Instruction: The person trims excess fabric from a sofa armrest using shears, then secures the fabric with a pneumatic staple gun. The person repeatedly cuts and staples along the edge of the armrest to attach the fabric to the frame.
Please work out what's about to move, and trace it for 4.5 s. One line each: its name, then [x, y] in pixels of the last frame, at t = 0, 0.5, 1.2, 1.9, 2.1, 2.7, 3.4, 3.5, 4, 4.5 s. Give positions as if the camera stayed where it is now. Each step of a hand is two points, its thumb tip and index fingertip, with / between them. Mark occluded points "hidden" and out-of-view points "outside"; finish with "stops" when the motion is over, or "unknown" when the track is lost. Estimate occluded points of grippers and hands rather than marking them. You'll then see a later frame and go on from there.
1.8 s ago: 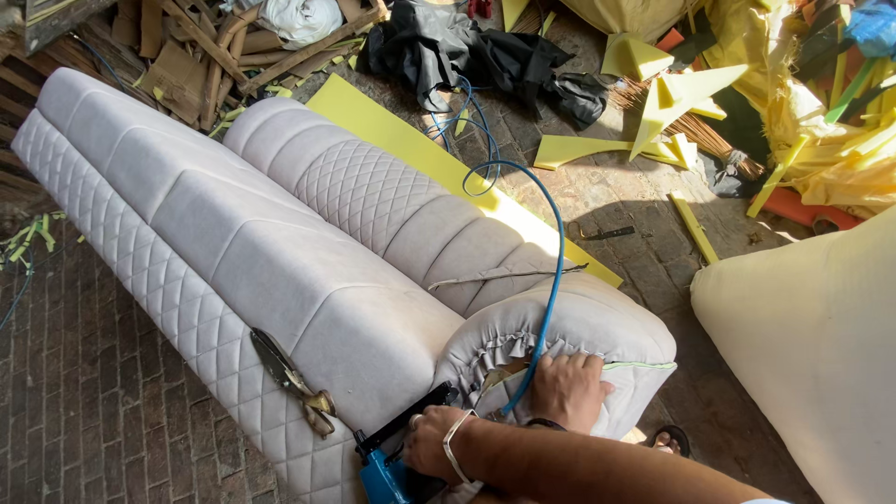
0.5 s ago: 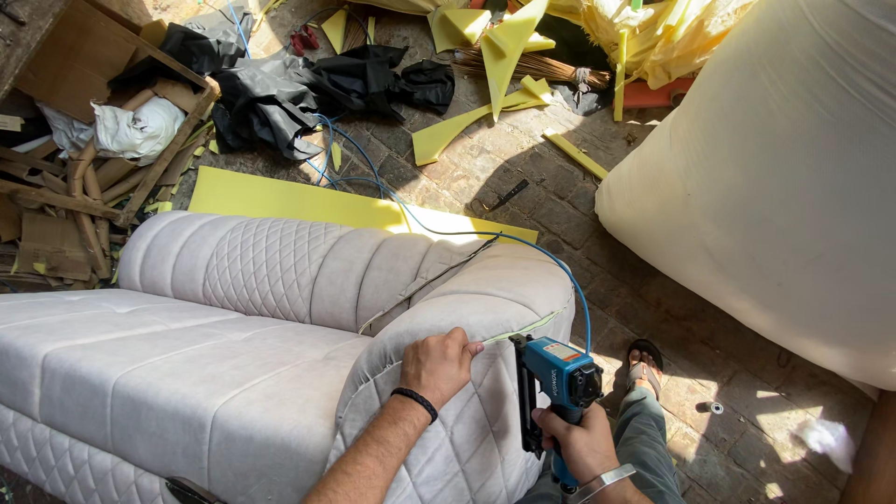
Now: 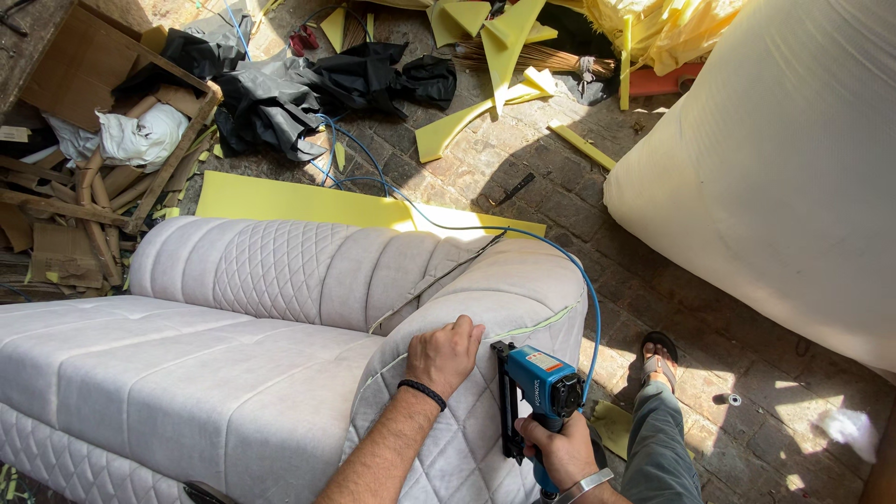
blue pneumatic staple gun: [538, 396] [530, 394] [588, 393] [594, 370] [600, 361] [587, 361] [580, 353] stops
left hand: [482, 330]/[464, 337] [481, 327]/[464, 337] [486, 327]/[473, 328] [553, 338]/[543, 316] [556, 335]/[545, 312] [552, 321]/[539, 322] [555, 332]/[544, 316] [550, 334]/[538, 320] [544, 320]/[530, 326] [547, 335]/[536, 321]
right hand: [521, 424]/[526, 426] [509, 421]/[516, 427] [569, 420]/[571, 420] [584, 394]/[582, 381] [587, 385]/[588, 376] [577, 383]/[571, 363] [576, 379]/[564, 355] [578, 382]/[564, 357] [575, 387]/[560, 363] [576, 382]/[564, 355]

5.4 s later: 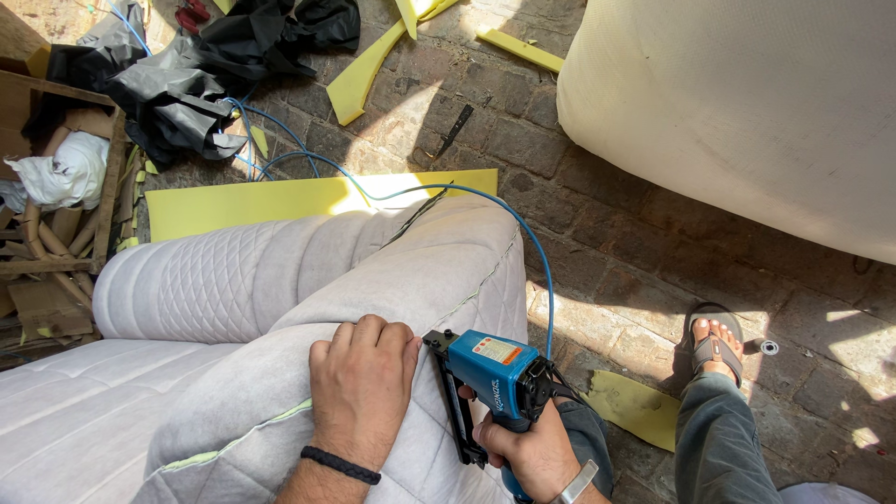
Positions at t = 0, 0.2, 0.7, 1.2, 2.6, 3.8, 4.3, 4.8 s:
blue pneumatic staple gun: [493, 386] [490, 384] [486, 395] [491, 410] [483, 404] [479, 405] [469, 414] [464, 411]
left hand: [418, 346]/[400, 343] [411, 362]/[395, 352] [404, 364]/[388, 365] [400, 381]/[378, 368] [377, 380]/[369, 369] [376, 385]/[371, 374] [364, 385]/[360, 377] [349, 401]/[339, 388]
right hand: [480, 431]/[471, 388] [480, 431]/[467, 390] [473, 448]/[465, 401] [477, 470]/[466, 410] [461, 466]/[465, 402] [472, 473]/[473, 401] [465, 485]/[459, 412] [449, 479]/[449, 434]

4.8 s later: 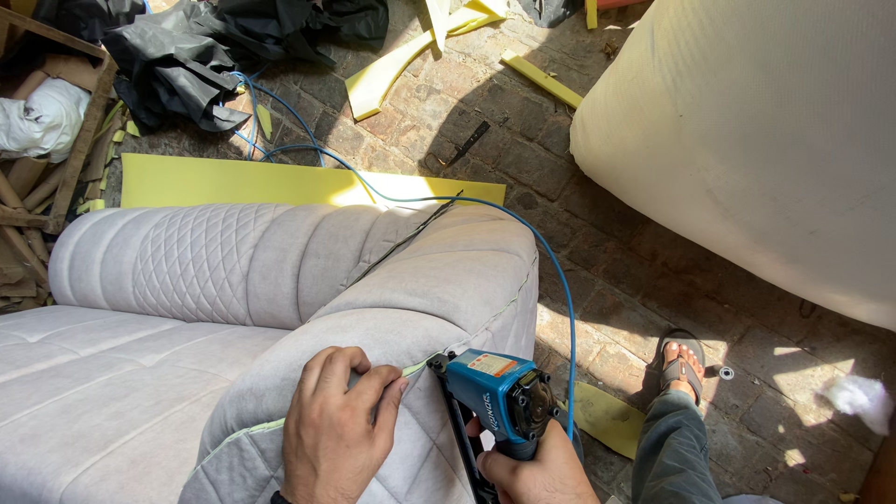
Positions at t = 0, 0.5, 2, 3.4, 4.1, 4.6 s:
blue pneumatic staple gun: [494, 403] [520, 422] [562, 334] [510, 398] [494, 406] [499, 406]
left hand: [409, 382]/[398, 370] [414, 387]/[403, 359] [322, 411]/[281, 378] [415, 361]/[412, 356] [398, 360]/[393, 336] [398, 361]/[395, 339]
right hand: [481, 462]/[477, 423] [513, 484]/[505, 424] [562, 391]/[568, 370] [493, 440]/[496, 440] [474, 452]/[470, 428] [480, 454]/[474, 425]

